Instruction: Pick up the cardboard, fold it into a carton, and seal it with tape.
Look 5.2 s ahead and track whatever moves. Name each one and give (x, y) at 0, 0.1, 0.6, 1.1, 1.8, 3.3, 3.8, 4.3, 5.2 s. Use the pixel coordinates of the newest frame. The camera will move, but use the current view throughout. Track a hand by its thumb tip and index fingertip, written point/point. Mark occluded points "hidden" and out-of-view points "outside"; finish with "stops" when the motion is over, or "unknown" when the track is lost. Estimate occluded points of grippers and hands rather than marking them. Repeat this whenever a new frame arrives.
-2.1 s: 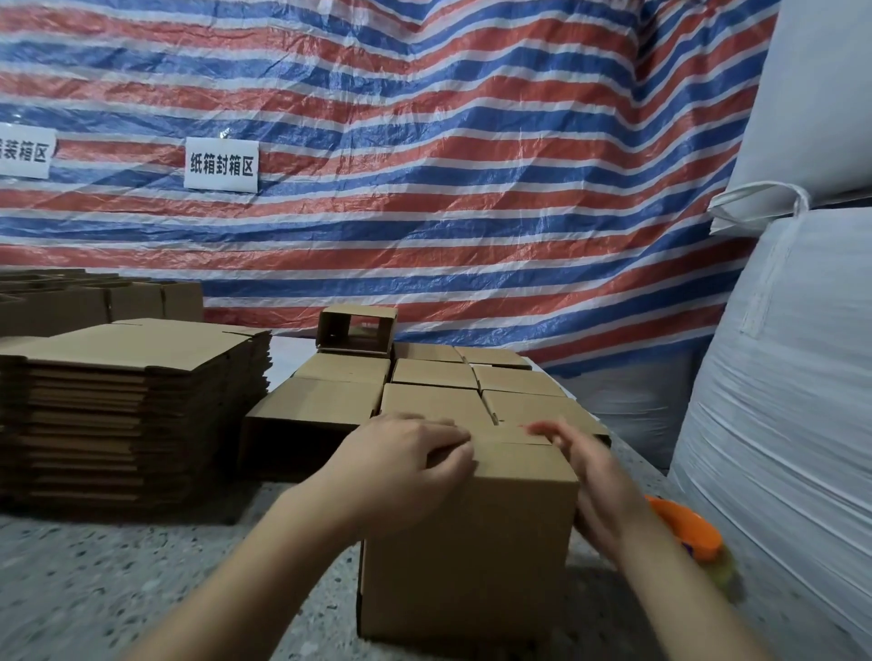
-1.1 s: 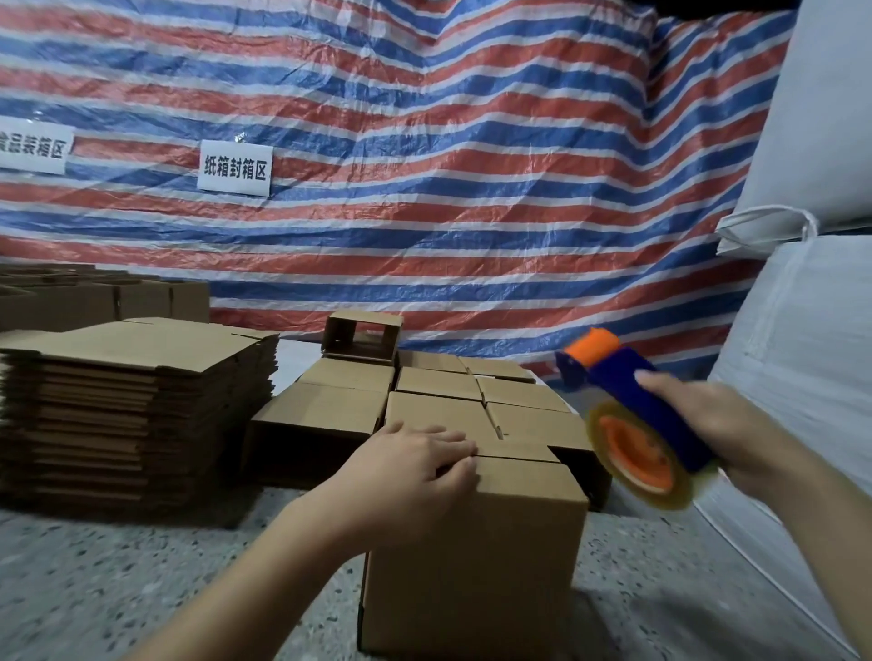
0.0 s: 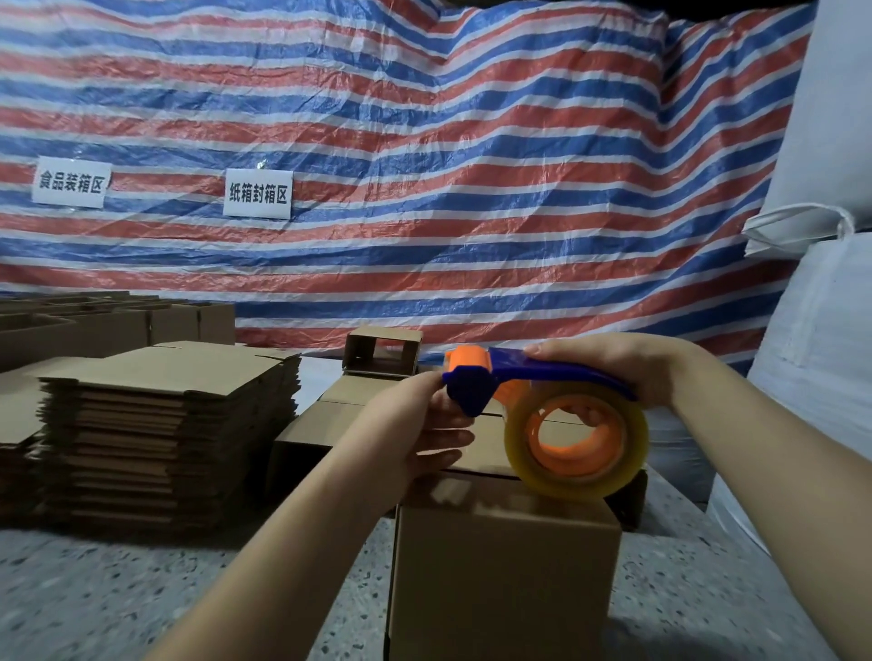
blue and orange tape dispenser: (552, 416) (554, 416) (561, 419) (620, 436) (583, 435) (564, 445) (575, 450) (689, 477) (750, 508)
left hand: (452, 383)/(469, 412) (446, 395)/(465, 409) (424, 420)/(440, 424) (421, 390)/(429, 419) (391, 455)/(396, 466) (379, 417)/(389, 408) (431, 460)/(451, 417) (437, 444)/(456, 439) (617, 546)/(549, 485)
right hand: (524, 354)/(525, 392) (525, 353)/(525, 392) (520, 362)/(530, 393) (560, 397)/(572, 412) (518, 392)/(555, 406) (510, 404)/(542, 416) (528, 397)/(562, 414) (631, 427)/(652, 450) (665, 461)/(690, 490)

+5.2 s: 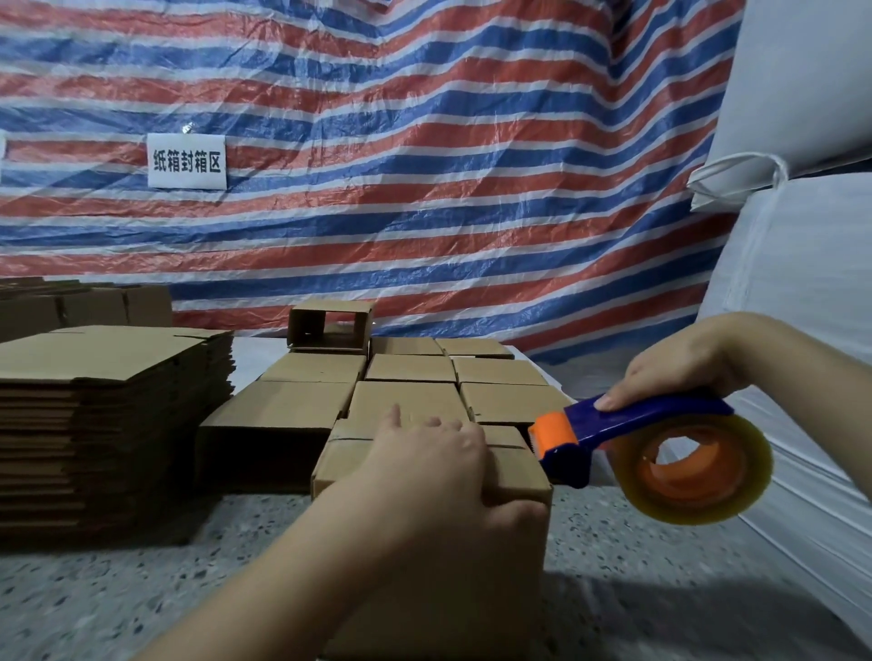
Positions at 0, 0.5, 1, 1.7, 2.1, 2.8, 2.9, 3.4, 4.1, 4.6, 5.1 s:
brown cardboard carton: (431, 542) (427, 542) (426, 541) (427, 541) (427, 540) (427, 541) (428, 543) (422, 544) (432, 539) (346, 308) (321, 330)
blue and orange tape dispenser: (658, 452) (682, 442) (677, 487) (607, 522) stops
left hand: (542, 502)/(482, 447) (565, 507)/(538, 439) (561, 505)/(541, 439) (566, 504)/(544, 438) (563, 505)/(541, 435) (558, 501)/(535, 398) (550, 477)/(533, 392) (435, 377)/(424, 338) (345, 544)/(338, 484) (285, 272)/(283, 288) (274, 304)/(276, 308)
right hand: (594, 413)/(623, 439) (629, 407)/(656, 437) (622, 501)/(653, 472) (554, 459)/(589, 489) (547, 427)/(526, 486) (533, 445)/(506, 461) (553, 414)/(519, 407) (539, 448)/(499, 443) (519, 516)/(492, 504) (419, 275)/(395, 292) (363, 299)/(352, 312)

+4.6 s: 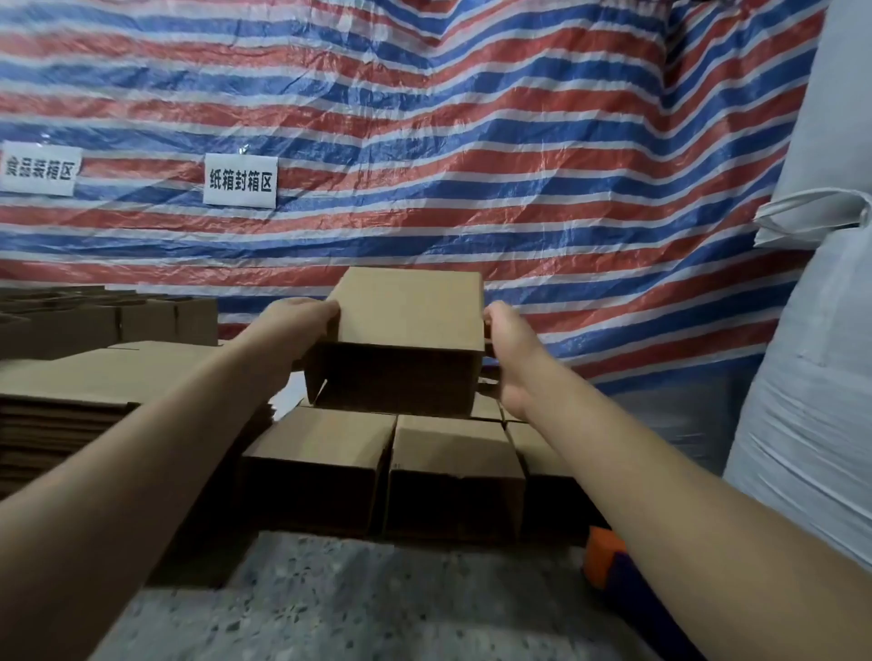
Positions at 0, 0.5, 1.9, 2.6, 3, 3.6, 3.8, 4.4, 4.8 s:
brown cardboard carton: (401, 341) (364, 357) (358, 365) stops
brown cardboard carton with printed flap: (116, 372) (116, 372) (116, 372) (128, 365) (254, 249) (456, 318) (478, 351) (461, 554) (459, 550)
left hand: (342, 301)/(338, 317) (320, 327)/(321, 331) (228, 407)/(200, 389) (206, 361)/(190, 375) (243, 206)/(236, 228) (360, 156)/(352, 194) (371, 188)/(365, 229) (365, 412)/(369, 432) (392, 410)/(347, 419)
right hand: (482, 310)/(454, 327) (409, 327)/(396, 339) (442, 321)/(436, 341) (452, 347)/(442, 369) (460, 280)/(453, 308) (610, 176)/(583, 219) (622, 201)/(586, 242) (573, 429)/(542, 457) (579, 428)/(552, 462)

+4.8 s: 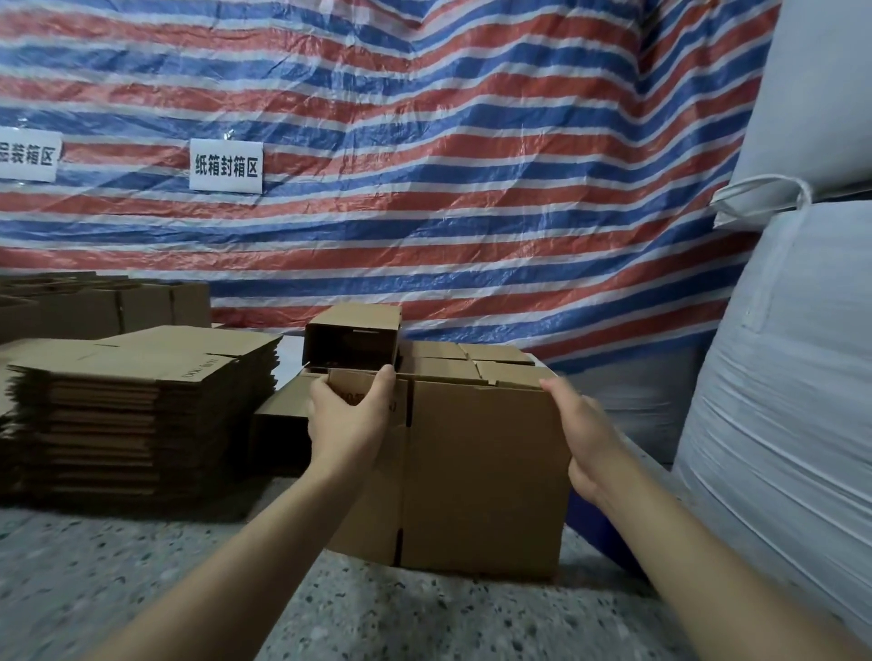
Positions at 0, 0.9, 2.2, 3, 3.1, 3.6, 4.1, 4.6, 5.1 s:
brown cardboard carton with printed flap: (443, 474) (457, 492) (457, 494) (456, 496) (455, 500) (455, 502) (460, 502) stops
left hand: (387, 363)/(349, 374) (380, 375)/(416, 405) (391, 410)/(413, 423) (390, 402)/(413, 417) (395, 412)/(413, 420) (394, 414)/(393, 372) (394, 410)/(394, 379) (390, 419)/(395, 419) (491, 422)/(484, 403)
right hand: (537, 375)/(518, 406) (563, 390)/(520, 420) (558, 404)/(504, 420) (531, 417)/(503, 436) (532, 411)/(495, 430) (519, 417)/(505, 395) (528, 413)/(517, 385) (533, 415)/(509, 427) (530, 415)/(507, 425)

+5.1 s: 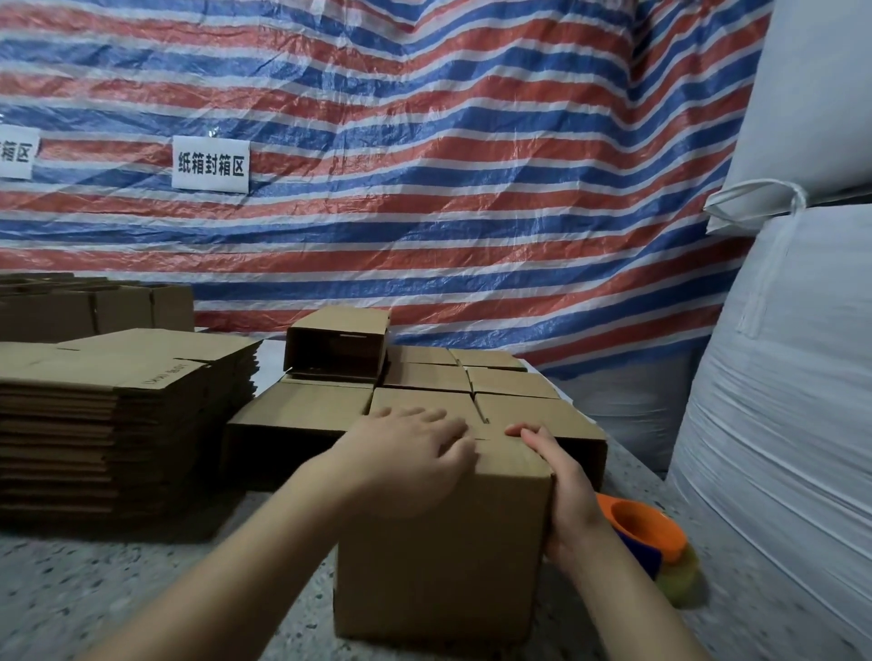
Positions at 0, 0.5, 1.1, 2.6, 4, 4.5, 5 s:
blue and orange tape dispenser: (639, 541) (639, 541) (610, 534) (448, 346) hidden (490, 376) (472, 380)
left hand: (478, 433)/(471, 411) (473, 444)/(469, 411) (472, 443)/(468, 410) (388, 300)/(429, 357) unknown
right hand: (521, 425)/(496, 436) (561, 428)/(576, 433) (560, 525)/(601, 534) (486, 310)/(493, 355) unknown

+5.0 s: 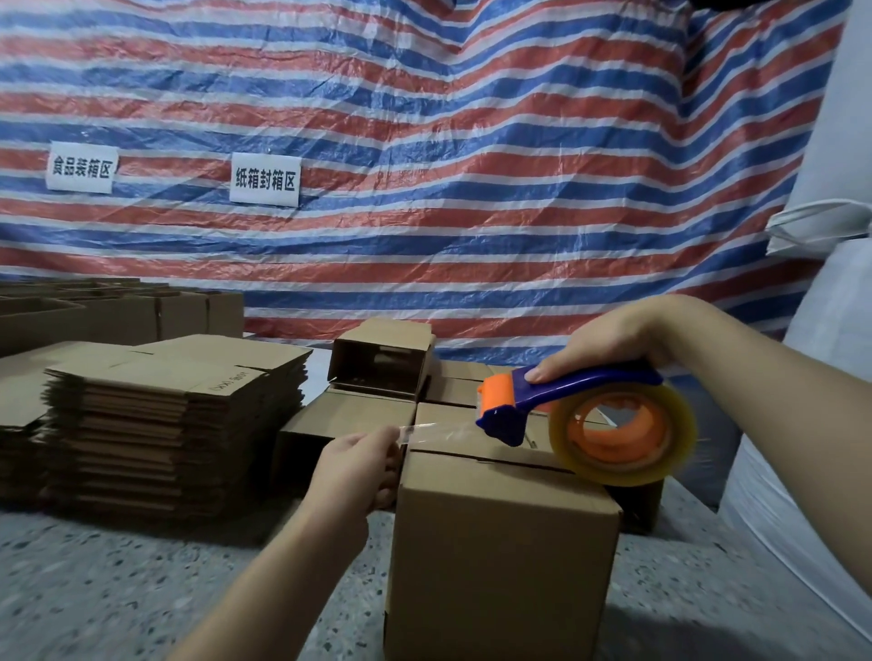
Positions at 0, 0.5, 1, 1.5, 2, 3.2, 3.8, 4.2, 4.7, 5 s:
blue and orange tape dispenser: (595, 420) (596, 425) (595, 424) (594, 418) (701, 469) (749, 505) (749, 552) (684, 572) (732, 580) (732, 580)
left hand: (399, 432)/(400, 452) (402, 448)/(410, 479) (389, 486)/(396, 515) (482, 496)/(452, 423) (487, 499)/(457, 431) (633, 540)/(588, 464) (638, 539)/(607, 477) (637, 539)/(606, 472) (624, 532)/(605, 469) (631, 534)/(606, 466)
right hand: (526, 382)/(563, 398) (521, 387)/(556, 401) (522, 385)/(554, 402) (524, 384)/(561, 400) (620, 433)/(653, 452) (663, 453)/(695, 487) (672, 550)/(707, 515) (612, 560)/(662, 573) (621, 470)/(598, 535) (589, 492)/(557, 518)

